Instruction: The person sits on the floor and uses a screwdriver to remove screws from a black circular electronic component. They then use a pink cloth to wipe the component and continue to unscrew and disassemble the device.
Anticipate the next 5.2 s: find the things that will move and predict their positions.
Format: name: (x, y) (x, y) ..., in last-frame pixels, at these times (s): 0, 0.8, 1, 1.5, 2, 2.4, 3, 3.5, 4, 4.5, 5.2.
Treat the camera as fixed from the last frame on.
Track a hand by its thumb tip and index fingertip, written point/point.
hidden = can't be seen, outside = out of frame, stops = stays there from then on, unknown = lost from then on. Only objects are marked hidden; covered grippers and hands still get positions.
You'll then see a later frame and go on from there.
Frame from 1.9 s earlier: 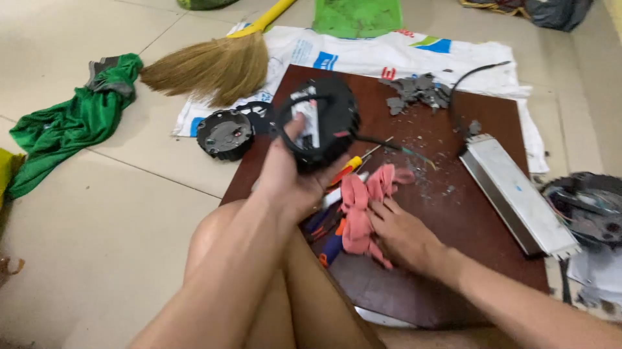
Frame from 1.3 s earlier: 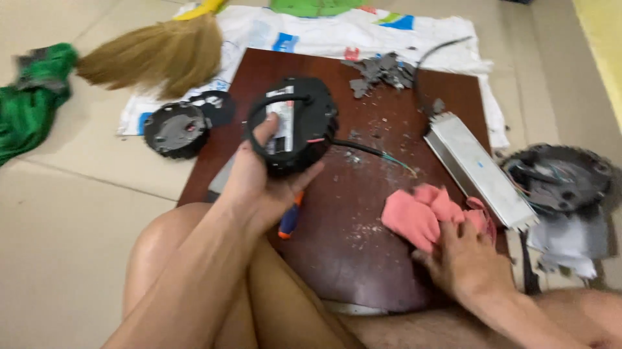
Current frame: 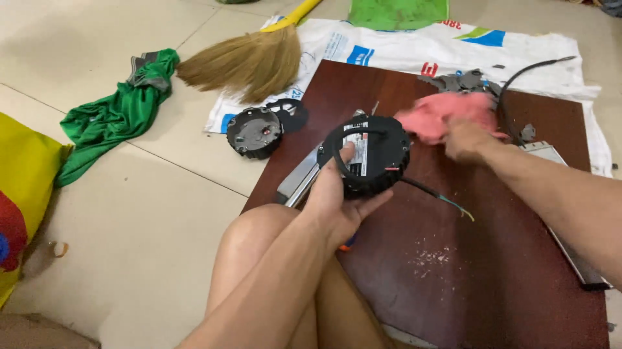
black round electronic housing with cable: (366, 161) (376, 183) (392, 197) (452, 278) (500, 275) (531, 288) (532, 289) (501, 276) (498, 273) (515, 288) (509, 286)
black round cover with label: (365, 149) (376, 172) (394, 186) (452, 269) (500, 265) (533, 279) (532, 281) (503, 269) (498, 265) (516, 279) (509, 277)
pink cloth: (447, 114) (514, 187) (515, 189) (520, 207) stops
left hand: (351, 139)/(363, 163) (371, 160)/(370, 182) (389, 172)/(380, 192) (452, 248)/(420, 256) (434, 292)/(415, 280) (434, 301)/(412, 285) (420, 306)/(401, 292) (403, 250)/(388, 243) (352, 186)/(344, 175) (333, 206)/(326, 188) (377, 255)/(375, 240)
right hand: (440, 144)/(448, 130) (505, 233)/(523, 212) (493, 226)/(513, 205) (491, 283)/(479, 282) (530, 263)/(530, 250) (544, 282)/(566, 260) (557, 305)/(576, 261) (530, 284)/(549, 273) (541, 284)/(555, 282) (534, 288)/(542, 284) (560, 303)/(581, 266)

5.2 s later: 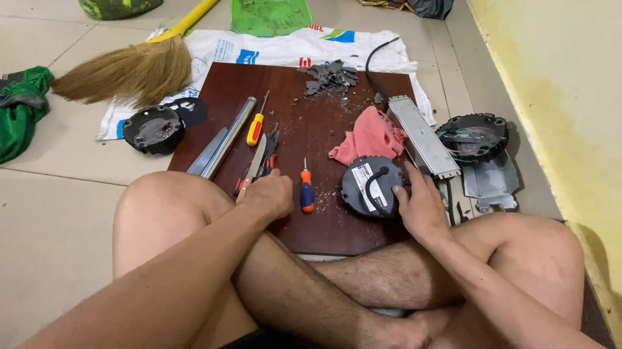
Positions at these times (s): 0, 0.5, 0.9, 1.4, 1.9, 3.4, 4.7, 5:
black round electronic housing with cable: (373, 190) (352, 176) (367, 206) (367, 207) (372, 207) (365, 191) (349, 194) (362, 199)
black round cover with label: (372, 184) (367, 193) (362, 201) (364, 202) (370, 203) (364, 183) (348, 187) (362, 187)
short blue and orange screwdriver: (307, 190) (318, 184) (321, 183) (312, 182) stops
long screwdriver with dark blue handle: (244, 180) (244, 180) (244, 180) hidden hidden (290, 172) (321, 170) (335, 156)
wooden-handled knife: (254, 167) (254, 167) (254, 167) (256, 152) (257, 151) hidden (252, 185) (252, 185)
left hand: (285, 201)/(283, 193) (298, 220)/(321, 203) (309, 211)/(315, 193) (265, 173)/(252, 168) (252, 157)/(247, 165) (295, 170)/(298, 179) (320, 186)/(319, 179) (334, 169)/(330, 164)
right hand: (399, 187)/(408, 163) (335, 193)/(345, 158) (350, 227)/(352, 184) (355, 234)/(355, 186) (363, 237)/(362, 182) (390, 191)/(397, 180) (346, 179)/(369, 177) (373, 182)/(377, 199)

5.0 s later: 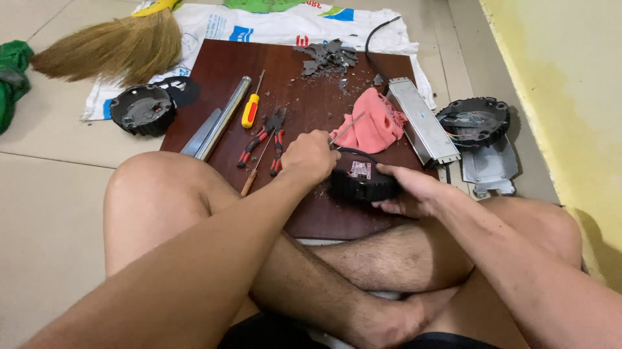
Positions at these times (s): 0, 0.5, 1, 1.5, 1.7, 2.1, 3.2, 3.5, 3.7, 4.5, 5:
black round electronic housing with cable: (362, 184) (360, 190) (358, 191) (380, 186) (390, 187) (391, 187) (391, 185) (389, 185) (396, 190) (396, 188) (381, 173)
black round cover with label: (362, 172) (360, 179) (358, 180) (378, 177) (389, 177) (390, 176) (391, 173) (390, 173) (397, 174) (393, 172) (376, 162)
long screwdriver with dark blue handle: (335, 139) (326, 154) (322, 159) (306, 165) (303, 184) (310, 191) (330, 193) hidden hidden hidden hidden
left hand: (333, 153)/(329, 148) (329, 168)/(321, 163) (328, 172)/(319, 168) (307, 168)/(314, 166) (289, 181)/(308, 181) (299, 188)/(316, 188) (325, 197)/(338, 195) (346, 184)/(356, 181) (355, 172)/(355, 177) (359, 178)/(356, 180) (368, 191)/(357, 190)
right hand: (373, 167)/(376, 184) (371, 171)/(376, 187) (371, 172)/(378, 182) (385, 166)/(390, 161) (395, 167)/(399, 161) (392, 165)/(396, 161) (392, 164)/(398, 161) (390, 163)/(399, 160) (397, 162)/(401, 160) (402, 167)/(394, 177) (372, 184)/(388, 170)

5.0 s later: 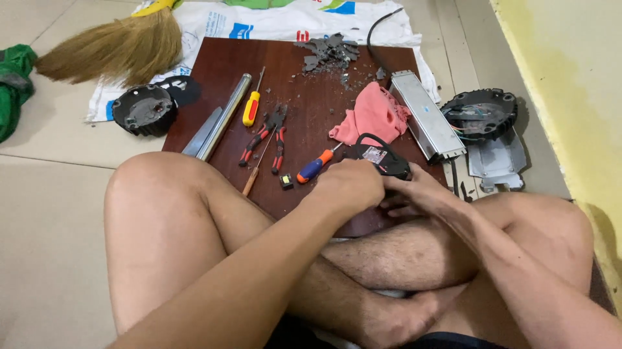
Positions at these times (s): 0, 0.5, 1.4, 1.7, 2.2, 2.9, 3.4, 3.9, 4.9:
black round electronic housing with cable: (383, 170) (380, 164) (364, 172) (361, 172) (362, 178) (350, 179) (375, 167) (399, 140) (399, 140)
black round cover with label: (378, 158) (374, 153) (362, 156) (354, 155) (341, 157) (321, 177) (313, 162) (338, 168) (317, 166)
long screwdriver with dark blue handle: hidden hidden (336, 192) (338, 195) (337, 193) (298, 174) (286, 166) (306, 175) (348, 213)
left hand: (370, 188)/(359, 187) (356, 170)/(359, 178) (336, 201)/(331, 200) (336, 206)/(334, 203) (335, 203)/(332, 206) (320, 174)/(320, 175) (307, 172)/(302, 170) (331, 173)/(328, 175) (316, 163)/(303, 159)
right hand: (373, 181)/(390, 167) (367, 175)/(381, 168) (378, 176)/(397, 155) (368, 158)/(389, 152) (367, 143)/(379, 125) (355, 165)/(342, 149) (408, 121)/(409, 126) (437, 130)/(450, 134) (338, 176)/(349, 189)

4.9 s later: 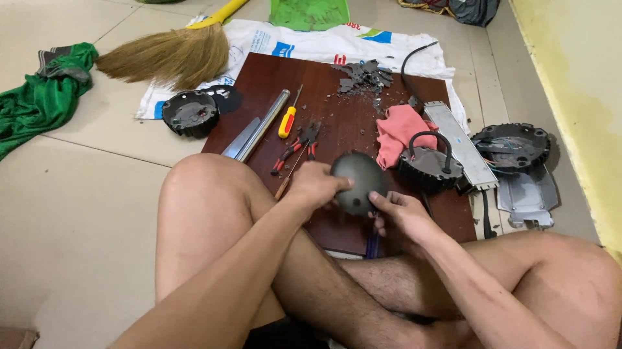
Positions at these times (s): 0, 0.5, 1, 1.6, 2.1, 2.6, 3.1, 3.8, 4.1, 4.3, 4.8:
black round electronic housing with cable: (430, 170) (430, 170) (430, 170) (430, 170) (428, 170) (416, 215) (419, 218) (414, 217) (417, 219) (420, 217) (424, 216)
black round cover with label: (358, 183) (249, 108) (244, 115) (241, 119) stops
long screwdriver with dark blue handle: (374, 233) (378, 213) (376, 209) (373, 212) (367, 193) (373, 198) (381, 215) (381, 214) (384, 214) (388, 221) (396, 236)
left hand: (350, 181)/(336, 175) (234, 113)/(239, 121) (228, 151)/(243, 150) (381, 211)/(370, 210) (358, 198)/(358, 201) (367, 206)/(372, 197) (371, 225)/(378, 218) (368, 224)/(369, 229) (363, 223)/(364, 228) (381, 228)/(381, 231) (401, 260)/(396, 238)
right hand: (369, 195)/(377, 209) (369, 208)/(370, 218) (370, 209)/(376, 221) (369, 210)/(369, 215) (436, 172)/(444, 186) (434, 186)/(438, 184) (403, 212)/(431, 187) (399, 218)/(406, 187) (398, 214)/(403, 185) (398, 213)/(402, 184) (407, 212)/(416, 192)

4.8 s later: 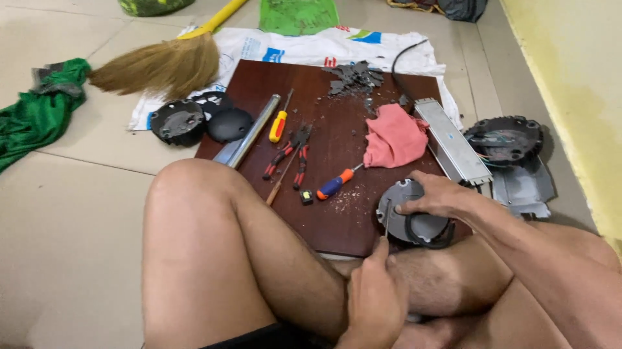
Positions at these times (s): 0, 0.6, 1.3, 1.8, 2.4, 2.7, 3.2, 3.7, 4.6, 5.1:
black round electronic housing with cable: (414, 213) (407, 216) (399, 216) (403, 214) (405, 212) stops
pink cloth: (396, 137) (396, 137) (396, 137) (396, 137) (396, 137) (396, 137) (396, 137) (399, 134) (495, 182) (495, 182)
long screwdriver with dark blue handle: (386, 235) (360, 218) (345, 206) (350, 208) (343, 214) (342, 215) (342, 216) (342, 213) (361, 217) hidden
gray potting compound fragment: hidden hidden hidden (424, 186) (445, 158) (416, 170) (350, 142) (316, 143) stops
left hand: (391, 259)/(386, 237) (349, 235)/(357, 227) (340, 217)/(345, 211) (341, 216)/(348, 209) (345, 223)/(352, 211) (346, 225)/(353, 211) (344, 224)/(350, 216) (340, 223)/(352, 214) (349, 227)/(357, 226) (369, 234)/(371, 236)
right hand: (398, 210)/(407, 190) (392, 214)/(397, 185) (384, 197)/(394, 188) (413, 181)/(416, 183) (452, 147)/(454, 149) (424, 159)/(426, 163) (379, 135)/(379, 136) (419, 129)/(418, 125) (392, 210)/(419, 176) (404, 221)/(410, 176)

